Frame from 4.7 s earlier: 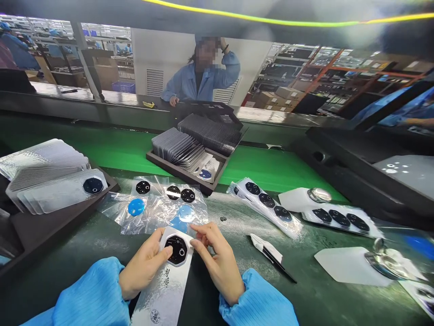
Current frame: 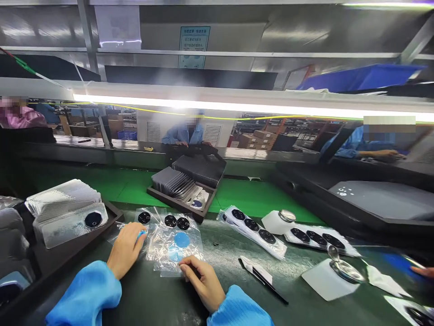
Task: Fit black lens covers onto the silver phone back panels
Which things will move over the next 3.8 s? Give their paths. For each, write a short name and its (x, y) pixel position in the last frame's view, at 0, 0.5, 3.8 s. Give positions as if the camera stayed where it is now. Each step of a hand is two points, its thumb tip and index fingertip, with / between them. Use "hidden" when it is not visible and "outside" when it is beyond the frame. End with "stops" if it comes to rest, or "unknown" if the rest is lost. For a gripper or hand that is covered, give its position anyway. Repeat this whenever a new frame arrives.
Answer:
right hand: (182, 264)/(179, 268) (192, 244)/(191, 248) (223, 182)/(228, 182)

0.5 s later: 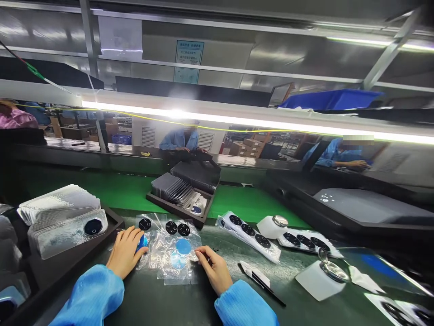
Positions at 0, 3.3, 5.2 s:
silver phone back panel: hidden (217, 195) outside
left hand: (145, 245)/(146, 234) (145, 247)/(150, 231) outside/(158, 304)
right hand: (196, 251)/(194, 256) (223, 190)/(227, 190) (194, 318)/(189, 314)

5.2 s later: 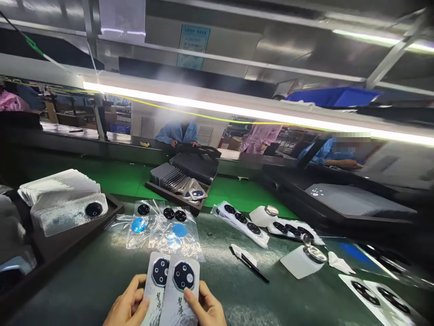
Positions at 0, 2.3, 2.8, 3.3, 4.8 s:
silver phone back panel: (155, 292) (146, 294) stops
silver phone back panel: (181, 293) (213, 299) (204, 297) stops
left hand: (154, 295)/(155, 277) outside/(220, 325) unknown
right hand: (188, 288)/(183, 286) (227, 291)/(209, 277) unknown

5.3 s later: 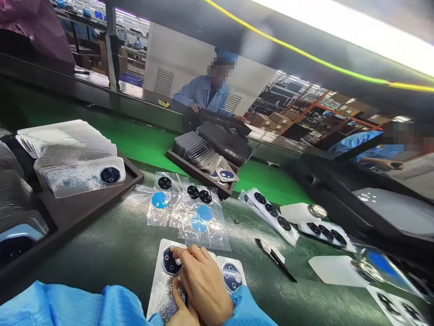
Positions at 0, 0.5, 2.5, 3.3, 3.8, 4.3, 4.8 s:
right hand: (190, 265)/(172, 255) (198, 264)/(187, 261) outside (206, 250)/(202, 249) (210, 266)/(203, 271) outside (236, 261)/(231, 260)

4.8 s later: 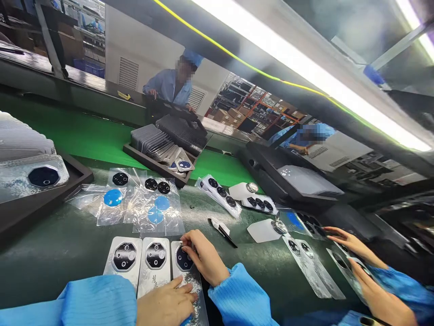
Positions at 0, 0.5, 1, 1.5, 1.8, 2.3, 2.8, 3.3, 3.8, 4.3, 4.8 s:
left hand: (188, 325)/(195, 315) (183, 317)/(196, 314) (180, 316)/(199, 317) (189, 317)/(193, 312) (190, 318)/(194, 313) (193, 315)/(194, 312) (193, 317)/(195, 311) (190, 320)/(194, 314) (190, 317)/(197, 314) (191, 316)/(196, 315) (184, 318)/(199, 320)
right hand: (187, 245)/(182, 245) (187, 243)/(183, 249) (190, 243)/(186, 249) (202, 261)/(189, 251) (196, 261)/(181, 255) (190, 264)/(180, 260) (188, 266)/(179, 264) (189, 248)/(185, 245) (188, 245)/(185, 246) (189, 245)/(184, 250) (193, 247)/(187, 247)

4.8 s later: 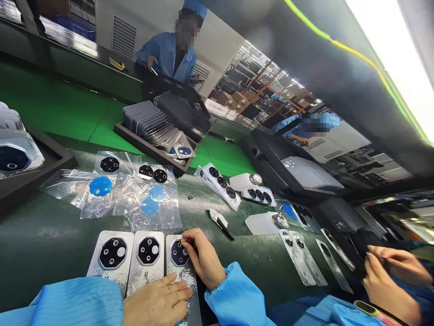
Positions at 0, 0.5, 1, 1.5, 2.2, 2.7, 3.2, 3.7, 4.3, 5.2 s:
left hand: (175, 313)/(190, 315) (182, 240)/(183, 245) (177, 232)/(180, 237) (180, 237)/(182, 239) (171, 233)/(179, 240) (169, 234)/(180, 241) (170, 235)/(179, 240) (172, 234)/(179, 240) (168, 233)/(179, 241) (168, 232)/(177, 239)
right hand: (188, 241)/(182, 241) (199, 261)/(192, 252) (195, 260)/(185, 252) (196, 259)/(188, 254) (188, 249)/(187, 241) (188, 250)/(186, 240) (188, 249)/(187, 239) stops

